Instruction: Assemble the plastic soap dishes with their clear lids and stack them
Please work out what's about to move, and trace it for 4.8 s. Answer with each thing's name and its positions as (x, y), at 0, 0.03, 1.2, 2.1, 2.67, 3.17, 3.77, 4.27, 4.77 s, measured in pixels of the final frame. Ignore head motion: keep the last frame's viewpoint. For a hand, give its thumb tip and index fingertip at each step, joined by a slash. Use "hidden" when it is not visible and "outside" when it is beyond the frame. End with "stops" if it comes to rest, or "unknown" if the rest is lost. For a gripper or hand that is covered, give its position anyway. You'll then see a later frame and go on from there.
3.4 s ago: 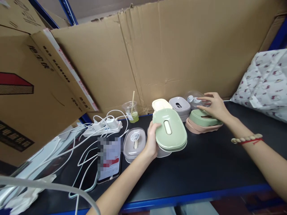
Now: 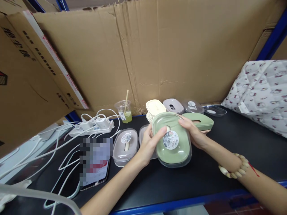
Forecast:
green soap dish: (172, 139) (172, 139) (160, 125) (166, 123) (178, 129) (176, 134) (176, 137) (174, 135) (177, 138)
clear lid with sticker: (173, 142) (173, 142) (160, 124) (166, 120) (176, 127) (174, 131) (175, 134) (173, 133) (176, 134)
gray soap dish with clear lid: (147, 140) (147, 140) (147, 140) (147, 140) (147, 140) (147, 140) (156, 142) (155, 140) (154, 140)
left hand: (169, 128)/(166, 120) (169, 128)/(166, 120) (158, 118)/(153, 118) (161, 121)/(159, 118) (149, 139)/(137, 126) (151, 138)/(140, 125) (151, 143)/(146, 130) (156, 151)/(145, 128) (156, 145)/(146, 128)
right hand: (175, 120)/(163, 117) (175, 120)/(163, 118) (166, 131)/(160, 119) (169, 120)/(167, 108) (176, 119)/(175, 112) (176, 127)/(180, 123) (176, 126)/(178, 125) (169, 148)/(161, 130) (173, 141)/(167, 128)

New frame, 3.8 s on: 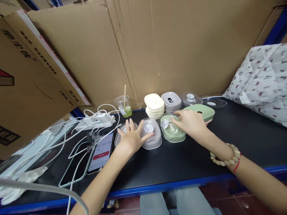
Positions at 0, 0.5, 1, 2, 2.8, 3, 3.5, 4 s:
green soap dish: (173, 128) (171, 127) (174, 130) (177, 132) (176, 131) (182, 135) (186, 137) (174, 132)
clear lid with sticker: (171, 126) (170, 125) (173, 126) (175, 128) (175, 127) (180, 130) (185, 132) (174, 128)
left hand: (148, 135)/(144, 123) (153, 142)/(143, 121) (154, 137)/(144, 121) (171, 143)/(163, 124) (168, 136)/(163, 129) (172, 141)/(166, 127) (178, 151)/(175, 129) (172, 143)/(169, 122)
right hand: (172, 118)/(174, 117) (165, 139)/(159, 123) (169, 132)/(164, 120) (164, 134)/(167, 115) (164, 134)/(166, 115) (170, 138)/(168, 116) (175, 144)/(174, 118) (165, 136)/(167, 112)

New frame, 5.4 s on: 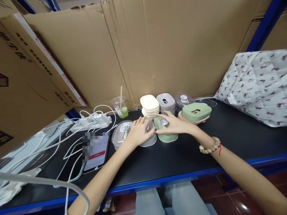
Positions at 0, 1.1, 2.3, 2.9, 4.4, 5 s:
green soap dish: (196, 111) (193, 104) (130, 109) (137, 113) (139, 115) (143, 111)
clear lid with sticker: (206, 103) (206, 103) (206, 103) (206, 103) (205, 104) (146, 108)
cream soap dish insert: (149, 102) (149, 102) (146, 99) (139, 112) (138, 113) (143, 110)
left hand: (151, 129)/(151, 120) (145, 117)/(144, 113) (124, 109)/(129, 105) (133, 107)/(134, 106) (130, 110)/(133, 107) (139, 108)/(135, 104)
right hand: (155, 134)/(155, 115) (182, 104)/(182, 100) (156, 108)/(146, 107) (144, 113)/(144, 105) (204, 105)/(201, 105) (153, 105)/(152, 99)

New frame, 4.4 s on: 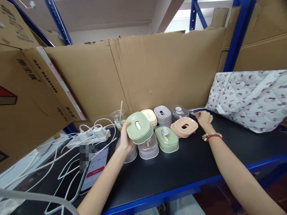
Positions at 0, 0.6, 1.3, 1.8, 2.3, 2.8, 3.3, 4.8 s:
green soap dish: (139, 127) (143, 123) (146, 126) (145, 126) (145, 135) stops
clear lid with sticker: (197, 114) (145, 120) (146, 124) (145, 123) (145, 133) stops
pink soap dish: (186, 125) (186, 125) (186, 125) (186, 125) (186, 125) (186, 125) (187, 124) (149, 108)
cream soap dish insert: (138, 125) (142, 122) (145, 124) (146, 124) (144, 134) stops
cream soap dish insert: (149, 116) (149, 116) (149, 116) (149, 116) (149, 116) (149, 116) (149, 116) (148, 107)
left hand: (130, 123)/(133, 120) (139, 121)/(135, 117) (141, 125)/(137, 122) (137, 122)/(138, 120) unknown
right hand: (197, 116)/(194, 115) (151, 117)/(150, 112) (150, 121)/(148, 114) (149, 120)/(147, 114) (150, 125)/(149, 120) (162, 120)/(161, 116) (171, 125)/(174, 126) (150, 126)/(146, 114)

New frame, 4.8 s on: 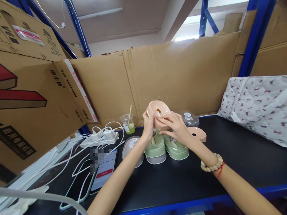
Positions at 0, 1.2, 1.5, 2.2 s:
pink soap dish: (159, 115) (150, 111) (149, 114) (151, 117)
cream soap dish insert: (158, 114) (150, 110) (150, 112) (152, 115)
left hand: (154, 111)/(151, 110) (147, 107)/(148, 107) (145, 110)/(148, 109) (146, 113)/(152, 112)
right hand: (158, 132)/(155, 119) (170, 122)/(173, 113) (175, 120)/(176, 114) (187, 118)/(187, 116)

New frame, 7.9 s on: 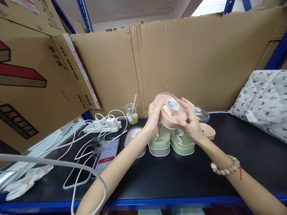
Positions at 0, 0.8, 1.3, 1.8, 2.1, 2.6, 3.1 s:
clear lid with sticker: (159, 134) (159, 134) (159, 134) (159, 134) (159, 134) (160, 131) (164, 131)
pink soap dish: (170, 111) (181, 119) (180, 132) (179, 131) (179, 131) (180, 131) (184, 130)
clear lid with sticker: (170, 109) (181, 116) (179, 128) (178, 127) (178, 127) (179, 127) (184, 127)
cream soap dish insert: (168, 110) (178, 118) (178, 129) (178, 129) (178, 129) (178, 129) (182, 129)
left hand: (163, 99)/(162, 100) (166, 105)/(171, 112) (164, 110)/(167, 110) (152, 116)/(161, 116) (152, 114)/(157, 113) (155, 129)/(153, 115) (155, 113)/(158, 111)
right hand: (176, 116)/(176, 100) (182, 108)/(175, 111) (178, 118)/(179, 122) (187, 114)/(182, 111) (186, 118)/(179, 115) (184, 122)/(180, 114) (187, 119)/(178, 116)

